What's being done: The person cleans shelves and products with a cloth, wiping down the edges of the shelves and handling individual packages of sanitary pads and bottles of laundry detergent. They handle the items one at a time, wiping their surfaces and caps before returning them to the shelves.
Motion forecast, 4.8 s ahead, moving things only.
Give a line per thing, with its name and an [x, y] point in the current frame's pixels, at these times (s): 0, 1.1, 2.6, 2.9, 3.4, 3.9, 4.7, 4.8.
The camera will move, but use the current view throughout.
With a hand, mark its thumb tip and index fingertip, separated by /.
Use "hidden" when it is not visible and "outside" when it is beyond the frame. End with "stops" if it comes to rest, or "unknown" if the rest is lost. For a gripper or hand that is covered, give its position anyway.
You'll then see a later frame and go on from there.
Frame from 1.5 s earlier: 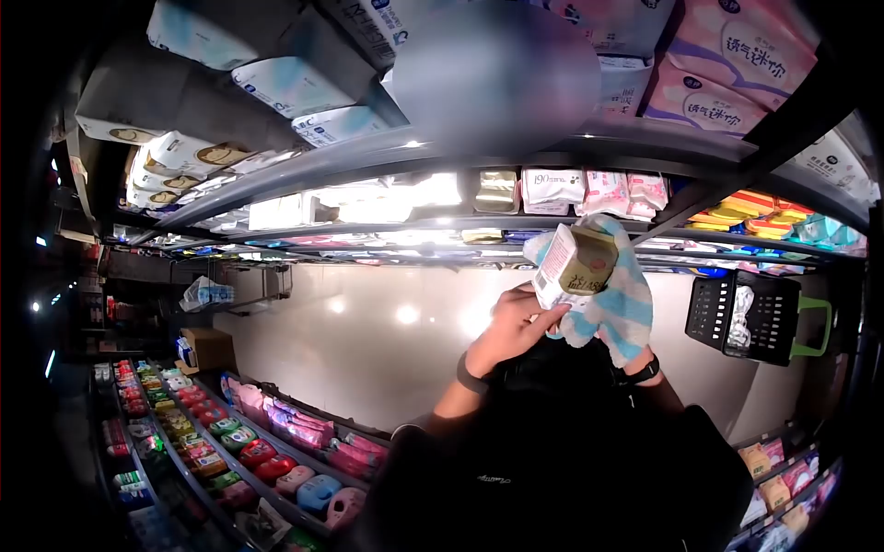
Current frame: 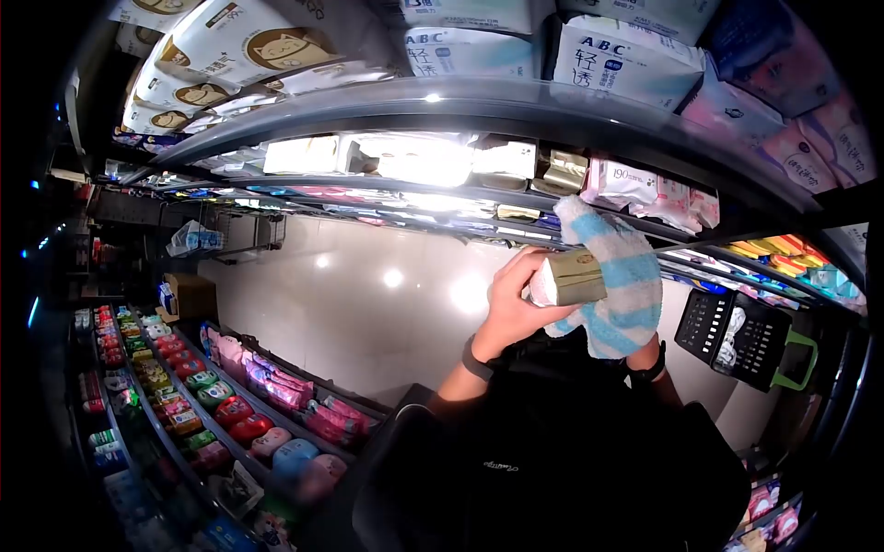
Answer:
blue and white striped cloth: [622, 280] [669, 299] [698, 328] [744, 335] [784, 344] [782, 337] [770, 326] [770, 324]
gold and white sanitary pad pack: [568, 279] [587, 196] hidden hidden hidden hidden hidden hidden
left hand: [574, 302]/[559, 258] [589, 223]/[573, 189] [651, 223]/[652, 219] [675, 200]/[674, 209] [671, 212]/[673, 221] [683, 188]/[673, 204] [661, 217]/[664, 222] [665, 224]/[664, 224]
right hand: [615, 286]/[608, 248] [665, 310]/[674, 278] [688, 332]/[706, 306] [728, 342]/[739, 318] [774, 352]/[777, 336] [774, 345]/[778, 338] [763, 334]/[769, 308] [763, 333]/[768, 307]

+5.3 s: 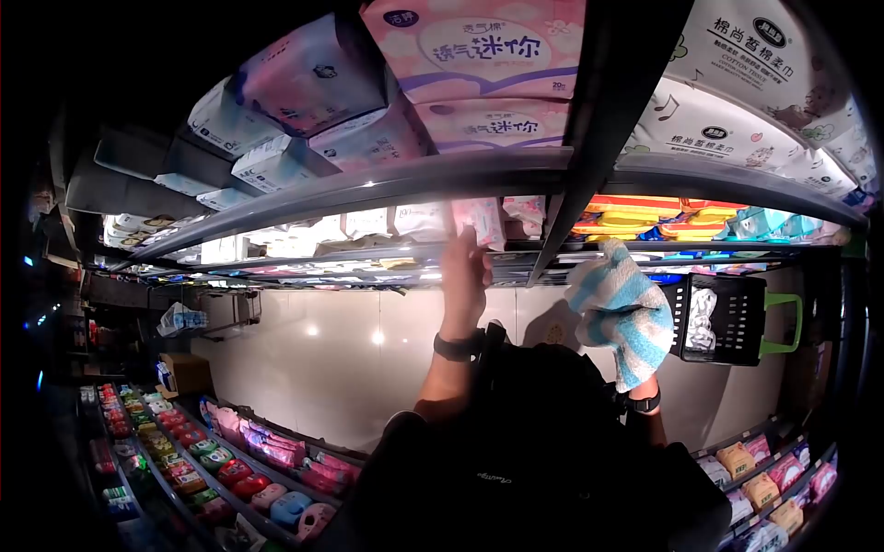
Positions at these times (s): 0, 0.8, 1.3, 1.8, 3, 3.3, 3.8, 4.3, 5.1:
blue and white striped cloth: [623, 309] [543, 331] [585, 341] [602, 332] [603, 326] [614, 328] [636, 322] [639, 325] [599, 324]
pink floral sanitary pad pack: [477, 222] [501, 335] [533, 338] [542, 322] [477, 209] [479, 204] [479, 206] [483, 212] [493, 204]
left hand: [468, 230]/[477, 244] [513, 362]/[525, 309] [511, 354]/[531, 322] [524, 327]/[537, 302] [470, 206]/[491, 209] [456, 191]/[488, 201] [460, 195]/[480, 192] [506, 213]/[478, 202] [513, 199]/[498, 199]
right hand: [607, 324]/[612, 286] [530, 369]/[530, 317] [549, 368]/[544, 319] [558, 341]/[566, 303] [601, 319]/[591, 311] [613, 319]/[609, 319] [631, 317]/[623, 313] [634, 325]/[638, 325] [596, 318]/[582, 306]

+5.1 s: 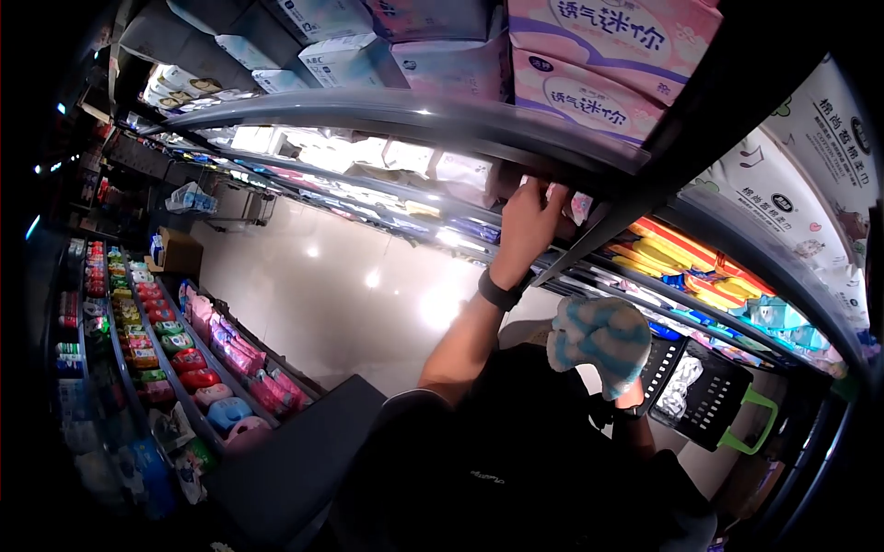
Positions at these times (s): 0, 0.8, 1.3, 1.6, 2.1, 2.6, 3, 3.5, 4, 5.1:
blue and white striped cloth: [599, 342] [499, 297] [560, 349] [613, 380] [650, 433] [550, 484] [513, 546] outside outside outside
pink floral sanitary pad pack: [540, 188] [483, 257] [533, 207] [520, 191] [519, 195] [519, 195] hidden hidden hidden hidden
left hand: [563, 190]/[547, 184] [476, 275]/[491, 250] [531, 214]/[531, 193] [546, 189]/[541, 181] [556, 224]/[538, 186] [534, 330]/[542, 327] [483, 342]/[487, 343] [486, 539]/[491, 532] [519, 493]/[520, 488] outside
right hand: [600, 336]/[590, 318] [469, 299]/[489, 274] [551, 346]/[575, 326] [608, 374]/[623, 359] [649, 434]/[665, 406] [551, 485]/[575, 482] [514, 551]/[533, 545] outside outside outside

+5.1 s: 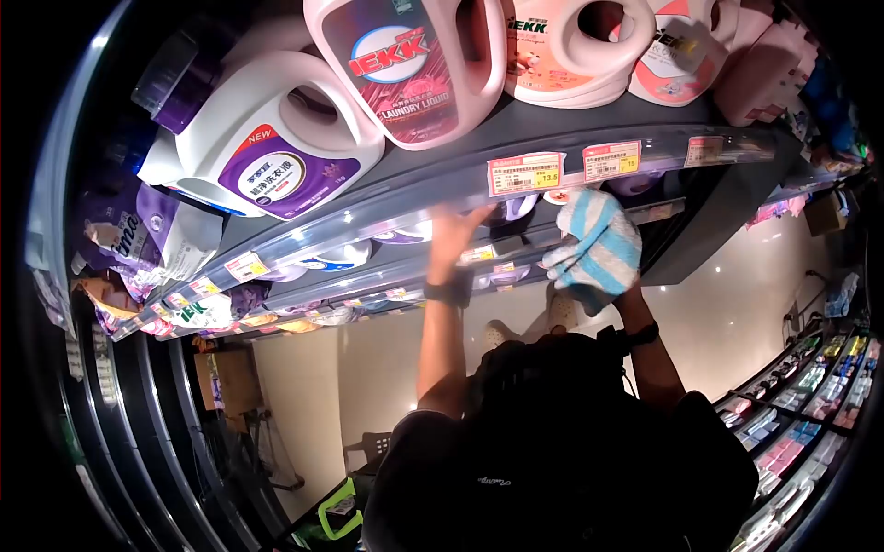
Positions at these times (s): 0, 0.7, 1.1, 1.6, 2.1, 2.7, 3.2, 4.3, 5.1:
blue and white striped cloth: [597, 246] [509, 225] [535, 231] [528, 253] [535, 234] [543, 240] [529, 244] [535, 231] [547, 233]
lavender detergent bottle: [506, 208] [467, 214] [476, 220] [481, 236] [468, 233] [479, 226] stops
left hand: [490, 207]/[478, 191] [476, 210]/[478, 198] [485, 227]/[476, 197] [501, 250]/[468, 200] [493, 253]/[463, 215] [497, 241]/[483, 216] [498, 232]/[489, 218] [491, 236]/[487, 220] [496, 245]/[479, 213]
right hand: [601, 253]/[596, 237] [509, 198]/[515, 177] [527, 210]/[521, 200] [514, 249]/[523, 223] [515, 236]/[515, 219] [543, 216]/[538, 225] [540, 210]/[528, 214] [540, 197]/[528, 208] [558, 211]/[544, 220]

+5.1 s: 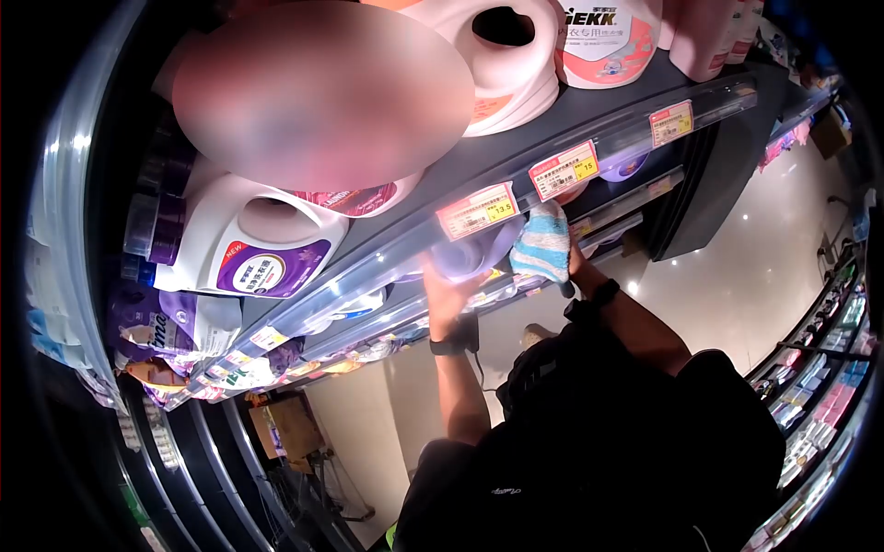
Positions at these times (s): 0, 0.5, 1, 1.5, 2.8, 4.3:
blue and white striped cloth: [541, 243] [598, 259] [656, 243] [723, 197] [636, 217] [717, 207]
pink detergent bottle with orange cap: [566, 192] [566, 192] [566, 192] [562, 185] [589, 212] [683, 220]
left hand: [487, 271]/[464, 244] [472, 239]/[463, 224] [472, 266]/[438, 258] [609, 188]/[590, 166] [590, 222]/[601, 233] [691, 222]/[681, 242]
right hand: [548, 218]/[535, 231] [599, 258]/[586, 256] [653, 257]/[641, 248] [722, 196]/[712, 193] [631, 233]/[616, 208] [680, 222]/[670, 178]

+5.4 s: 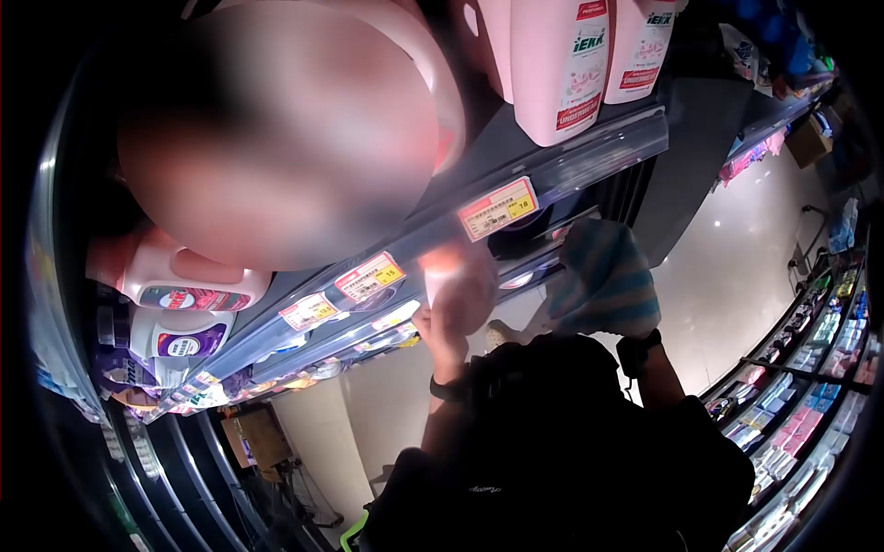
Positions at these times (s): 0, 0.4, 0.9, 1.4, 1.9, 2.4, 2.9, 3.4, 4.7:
blue and white striped cloth: [602, 279] [608, 286] [621, 282] [661, 278] [684, 271] [675, 279] [673, 293] [689, 269] [694, 218]
pink detergent bottle with orange cap: [460, 283] [451, 264] [444, 258] stops
round violet detergent bottle: [521, 215] [521, 215] [521, 215] [521, 215] [521, 215] [521, 215] [540, 209] [562, 202] [648, 234]
left hand: [437, 292]/[443, 325] [447, 252]/[437, 246] [460, 240]/[449, 228] [475, 231]/[457, 226] [482, 234]/[475, 231] [566, 223]/[551, 200] [554, 192]/[557, 168] [570, 171]/[567, 170] [670, 276]/[670, 268]
right hand: [581, 305]/[593, 248] [589, 308]/[598, 273] [600, 301]/[607, 270] [647, 282]/[652, 259] [666, 280]/[669, 263] [664, 278]/[668, 267] [659, 283]/[664, 278] [681, 264]/[683, 264] [658, 195]/[662, 172]

